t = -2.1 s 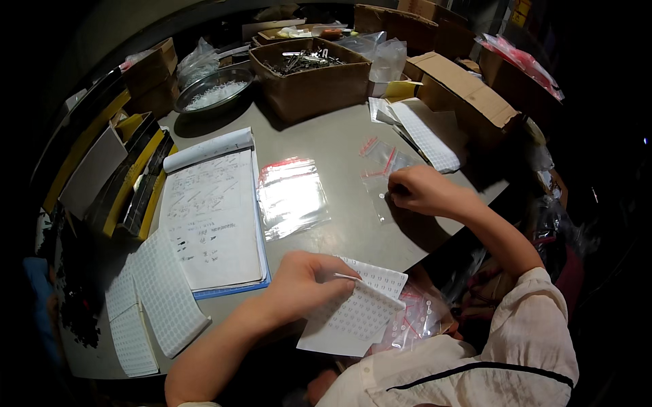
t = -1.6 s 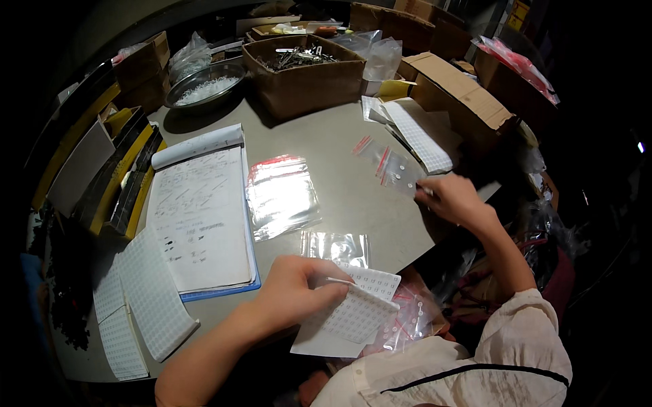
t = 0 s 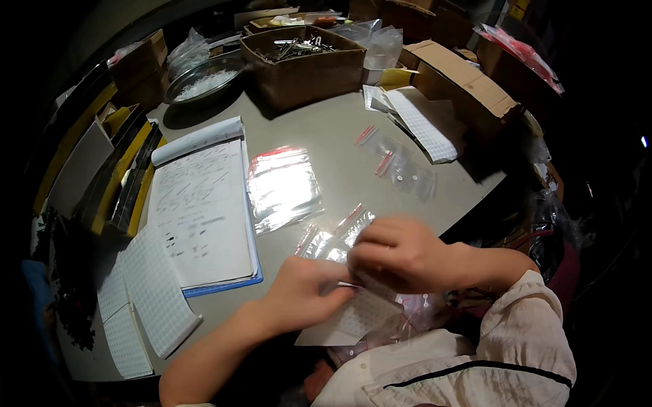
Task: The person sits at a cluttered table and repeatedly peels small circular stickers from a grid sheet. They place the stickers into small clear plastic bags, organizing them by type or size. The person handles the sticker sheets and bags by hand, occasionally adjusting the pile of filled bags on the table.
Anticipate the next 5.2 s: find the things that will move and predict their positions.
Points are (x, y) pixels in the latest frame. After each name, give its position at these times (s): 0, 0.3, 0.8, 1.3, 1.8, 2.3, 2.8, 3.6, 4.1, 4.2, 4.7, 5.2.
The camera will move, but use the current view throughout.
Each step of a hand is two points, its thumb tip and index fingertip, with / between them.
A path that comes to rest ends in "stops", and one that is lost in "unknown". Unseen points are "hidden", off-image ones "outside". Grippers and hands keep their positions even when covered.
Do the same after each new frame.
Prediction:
sticker sheet printed with 12s: (351, 317) (350, 317) (349, 318) (349, 319) (349, 325) (351, 294) (354, 284) (353, 296) (352, 303) stops
sticker sheet printed with 13s: hidden (383, 281) (381, 286) (381, 286) (385, 303) (362, 245) (361, 227) (363, 248) (365, 263) (361, 265) (364, 275) (371, 271)
small clear zip bag with red strip: (407, 175) (407, 175) (407, 175) (395, 174) (398, 209) hidden hidden hidden hidden hidden hidden hidden
left hand: (346, 293)/(353, 282) (347, 290)/(353, 281) (348, 293)/(354, 284) (348, 293)/(354, 284) (350, 299)/(358, 290) (334, 266)/(341, 255) (323, 248)/(328, 239) (337, 269)/(343, 258) (344, 275)/(351, 264) (344, 277)/(352, 265) stops
right hand: (364, 273)/(365, 263) (416, 176)/(413, 167) (398, 204)/(421, 189) (417, 183)/(414, 171) (413, 207)/(428, 190) (392, 239)/(387, 221) (397, 221)/(390, 211) (401, 179)/(401, 173) (386, 181)/(384, 156) (367, 220)/(360, 198) (356, 251)/(343, 234) (396, 145)/(392, 137)

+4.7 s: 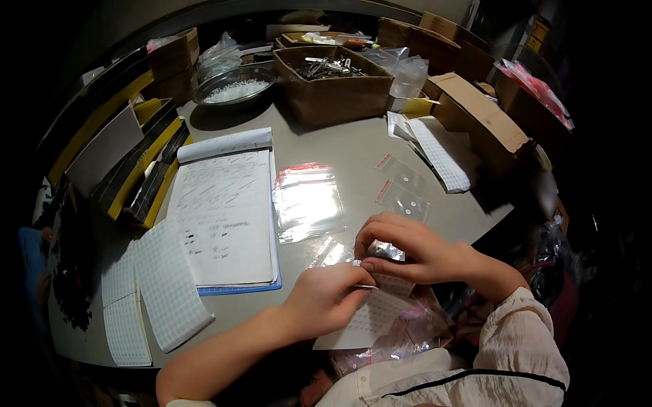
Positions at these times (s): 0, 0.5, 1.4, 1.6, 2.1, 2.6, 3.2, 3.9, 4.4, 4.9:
sticker sheet printed with 12s: (365, 321) (366, 321) (319, 269) (277, 223) (311, 250) (330, 281) (362, 283) (335, 228) (339, 237) (336, 257)
sticker sheet printed with 13s: (393, 285) (396, 283) (355, 194) (317, 178) (353, 193) (375, 224) (390, 233) (332, 278) (332, 278) hidden
bunch of stickered clear zip bags: (351, 251) (351, 251) (393, 264) (360, 298) (375, 337) (389, 333) stops
left hand: (363, 293)/(370, 285) (364, 294)/(370, 285) (250, 206)/(275, 198) (217, 175)/(234, 165) (252, 191)/(271, 183) (278, 218)/(296, 212) (341, 248)/(346, 240) (307, 212)/(307, 212) (298, 215)/(298, 227) (311, 224)/(307, 224)
right hand: (376, 267)/(366, 250) (418, 174)/(415, 165) (401, 256)/(396, 220) (366, 309)/(356, 243) (412, 338)/(398, 333) (379, 358)/(357, 337) (388, 270)/(388, 230) (354, 202)/(346, 174) (352, 201)/(345, 188) (347, 225)/(344, 215)

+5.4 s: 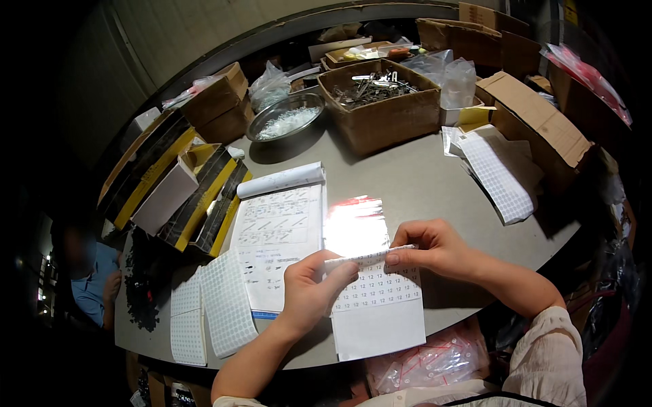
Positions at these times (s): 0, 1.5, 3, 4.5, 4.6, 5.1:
sticker sheet printed with 12s: (377, 302) (394, 362) (407, 329) (395, 324) (395, 323) (400, 322)
sticker sheet printed with 13s: hidden (322, 382) (339, 365) hidden hidden hidden
left hand: (353, 268)/(351, 269) (402, 322)/(398, 318) (393, 300)/(395, 300) (375, 284)/(380, 294) (379, 284)/(384, 295) (382, 285)/(384, 294)
right hand: (392, 263)/(394, 256) (378, 233)/(380, 227) (393, 219)/(385, 208) (414, 250)/(412, 242) (410, 232)/(410, 227) (423, 210)/(433, 197)

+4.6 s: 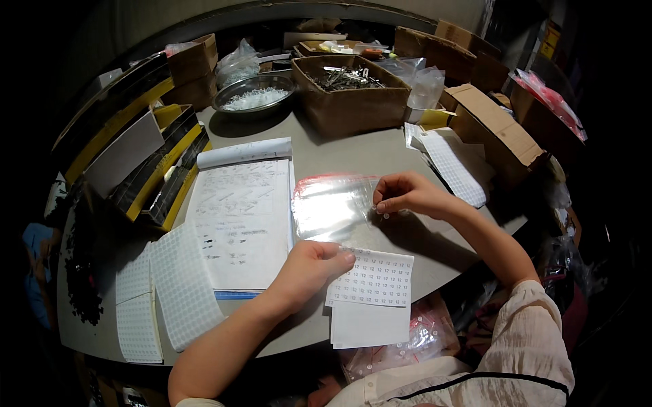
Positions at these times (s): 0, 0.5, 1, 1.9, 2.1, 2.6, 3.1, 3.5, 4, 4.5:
sticker sheet printed with 13s: hidden hidden (338, 327) (352, 328) (350, 328) (348, 328) (345, 329) stops
right hand: (378, 211)/(378, 206) (385, 194)/(395, 183) (363, 192)/(366, 182) (388, 192)/(386, 175) (377, 250)/(375, 237) (382, 245)/(376, 240) (387, 186)/(394, 177) (378, 194)/(373, 184) (366, 259)/(363, 242) (366, 227)/(363, 219)

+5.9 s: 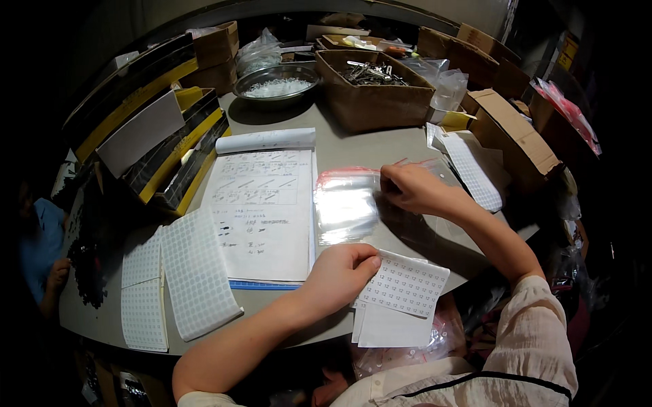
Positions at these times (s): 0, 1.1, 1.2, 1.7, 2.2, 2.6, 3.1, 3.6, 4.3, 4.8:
sticker sheet printed with 12s: (400, 299) (395, 301) (396, 301) (392, 300) (390, 303) (394, 305) (390, 309) stops
sticker sheet printed with 13s: (359, 325) (396, 248) (404, 242) (392, 245) (394, 252) (398, 258) (391, 259) (387, 257) (398, 263) (405, 267)
small clear zip bag with red strip: hidden hidden hidden hidden hidden (420, 212) (420, 212) (420, 212) (418, 215) (426, 256)
left hand: (377, 263)/(380, 262) (375, 272)/(381, 262) (372, 272)/(380, 261) (371, 266)/(378, 256) (368, 270)/(376, 261) (374, 274)/(380, 265) (367, 276)/(379, 267) (370, 274)/(375, 266) (371, 270)/(369, 270) (374, 272)/(371, 275)
right hand: (388, 197)/(390, 185) (416, 265)/(410, 236) (425, 252)/(421, 225) (415, 255)/(404, 234) (415, 263)/(405, 242) (420, 269)/(410, 250) (422, 266)/(419, 251) (423, 269)/(419, 256) (425, 219)/(429, 213) (412, 198)/(413, 189)

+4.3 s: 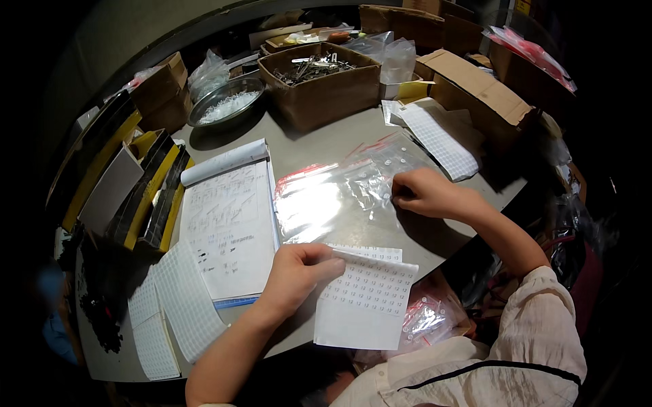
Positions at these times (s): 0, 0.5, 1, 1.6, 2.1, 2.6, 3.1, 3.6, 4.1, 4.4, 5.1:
sticker sheet printed with 12s: (364, 300) (367, 303) (366, 304) (367, 300) (367, 301) (368, 305) (360, 284) (366, 300) (365, 304) stops
sticker sheet printed with 13s: (369, 253) (376, 256) (379, 258) (377, 255) (376, 255) (377, 263) (361, 233) (351, 250) (339, 250) (347, 254) (344, 254)
small clear zip bag with red strip: (383, 199) (395, 241) (395, 241) hidden hidden hidden hidden hidden hidden hidden hidden
left hand: (341, 266)/(342, 266) (343, 268)/(343, 270) (345, 269)/(346, 269) (340, 270)/(342, 266) (343, 268)/(346, 267) (337, 272)/(342, 261) (321, 253)/(324, 244) (330, 269)/(339, 260) (335, 272)/(339, 264) stops
right hand: (396, 200)/(399, 193) (376, 182)/(377, 173) (389, 191)/(385, 184) (394, 196)/(388, 184) (382, 183)/(368, 159) (416, 269)/(396, 234) (440, 242)/(429, 230) (382, 248)/(379, 231) (376, 257)/(368, 250) (375, 259)/(369, 243) (377, 259)/(369, 250)

